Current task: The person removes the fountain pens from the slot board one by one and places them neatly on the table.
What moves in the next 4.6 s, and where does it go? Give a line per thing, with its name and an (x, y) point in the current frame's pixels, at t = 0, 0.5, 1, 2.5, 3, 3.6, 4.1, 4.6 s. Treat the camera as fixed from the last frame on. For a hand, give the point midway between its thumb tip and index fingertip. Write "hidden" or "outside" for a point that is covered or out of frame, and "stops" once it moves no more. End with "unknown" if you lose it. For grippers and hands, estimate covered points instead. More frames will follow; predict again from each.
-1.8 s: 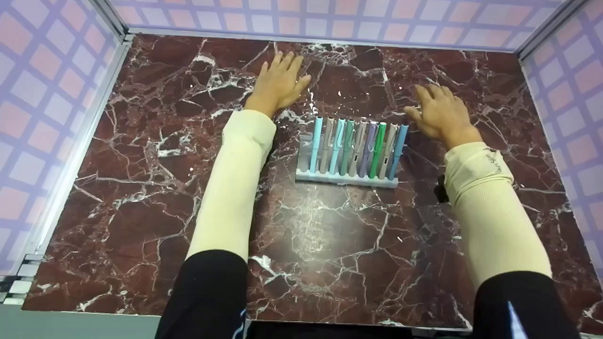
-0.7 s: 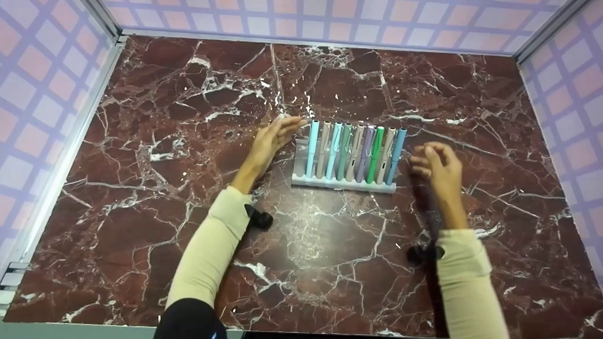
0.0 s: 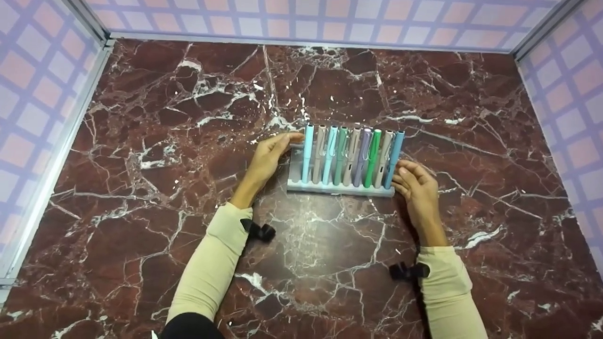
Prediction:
steel-blue fountain pen: (394, 160) (393, 160) (395, 159) (394, 160) (402, 160) (411, 160) (412, 160) (418, 164)
right hand: (396, 163) (386, 170) (385, 170) (386, 169) (391, 169) (397, 167) (402, 164) (410, 164)

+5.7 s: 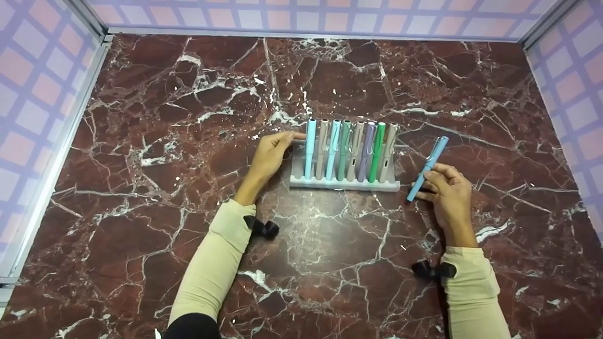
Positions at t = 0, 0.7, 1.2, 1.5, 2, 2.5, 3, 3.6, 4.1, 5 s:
steel-blue fountain pen: (427, 169) (422, 181) (418, 191) (411, 199) (404, 209) (402, 209) (402, 209) (398, 211) (393, 210) (377, 210)
right hand: (423, 165) (416, 177) (412, 187) (407, 195) (401, 205) (400, 204) (396, 205) (393, 205) (387, 206) (372, 205)

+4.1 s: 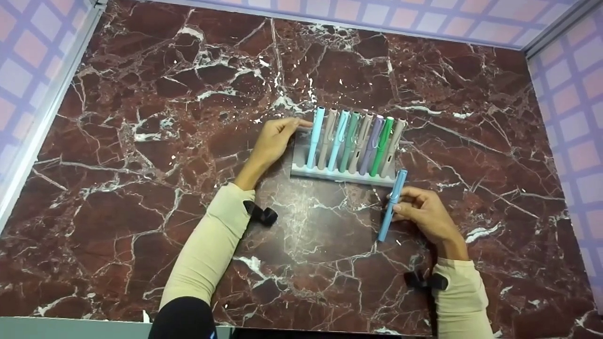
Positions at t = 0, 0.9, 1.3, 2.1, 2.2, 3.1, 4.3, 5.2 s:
steel-blue fountain pen: (392, 205) (377, 204) (366, 203) (345, 204) (342, 204) (315, 204) (287, 208) (284, 209)
right hand: (386, 201) (372, 199) (360, 199) (341, 198) (339, 198) (313, 199) (285, 202) (284, 206)

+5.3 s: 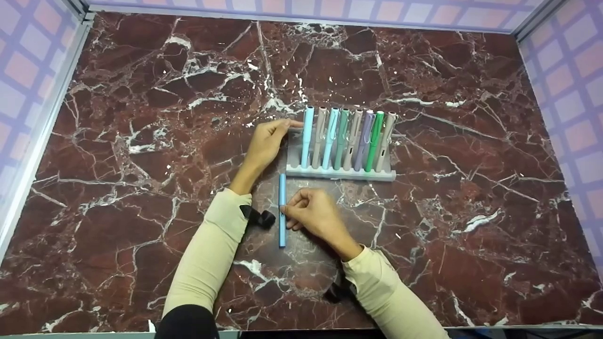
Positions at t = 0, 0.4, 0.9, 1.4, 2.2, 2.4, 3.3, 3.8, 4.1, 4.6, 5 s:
beige fountain pen: (385, 143) (385, 143) (385, 143) (385, 143) (385, 143) (386, 143) (406, 144) (423, 146) (421, 149) (421, 160) (424, 171)
right hand: (281, 207) (282, 207) (290, 195) (347, 169) (373, 151) (373, 150) (393, 147) (410, 149) (408, 151) (409, 163) (410, 173)

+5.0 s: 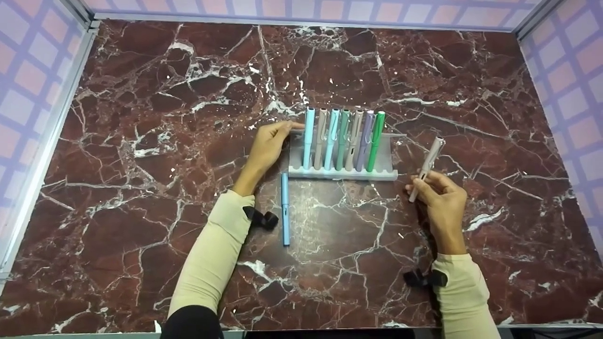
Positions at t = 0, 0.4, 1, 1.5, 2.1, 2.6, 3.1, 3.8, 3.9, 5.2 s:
beige fountain pen: (426, 170) (420, 171) (405, 175) (392, 176) (379, 174) (355, 174) (338, 173) (319, 173) (319, 173) (315, 208)
right hand: (412, 172) (406, 174) (393, 178) (382, 181) (369, 180) (347, 179) (330, 180) (311, 178) (311, 179) (309, 212)

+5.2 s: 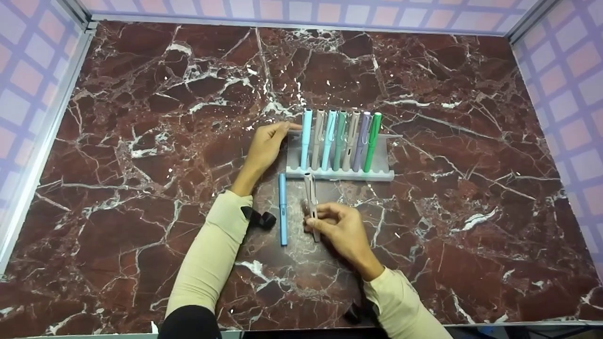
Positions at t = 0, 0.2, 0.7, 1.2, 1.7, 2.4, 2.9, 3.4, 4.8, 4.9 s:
beige fountain pen: (313, 208) (313, 207) (309, 212) (309, 215) (308, 217) (302, 219) (291, 225) stops
right hand: (307, 213) (306, 214) (304, 222) (305, 225) (305, 222) (307, 220) (300, 224) (298, 225) (380, 144) (377, 144)

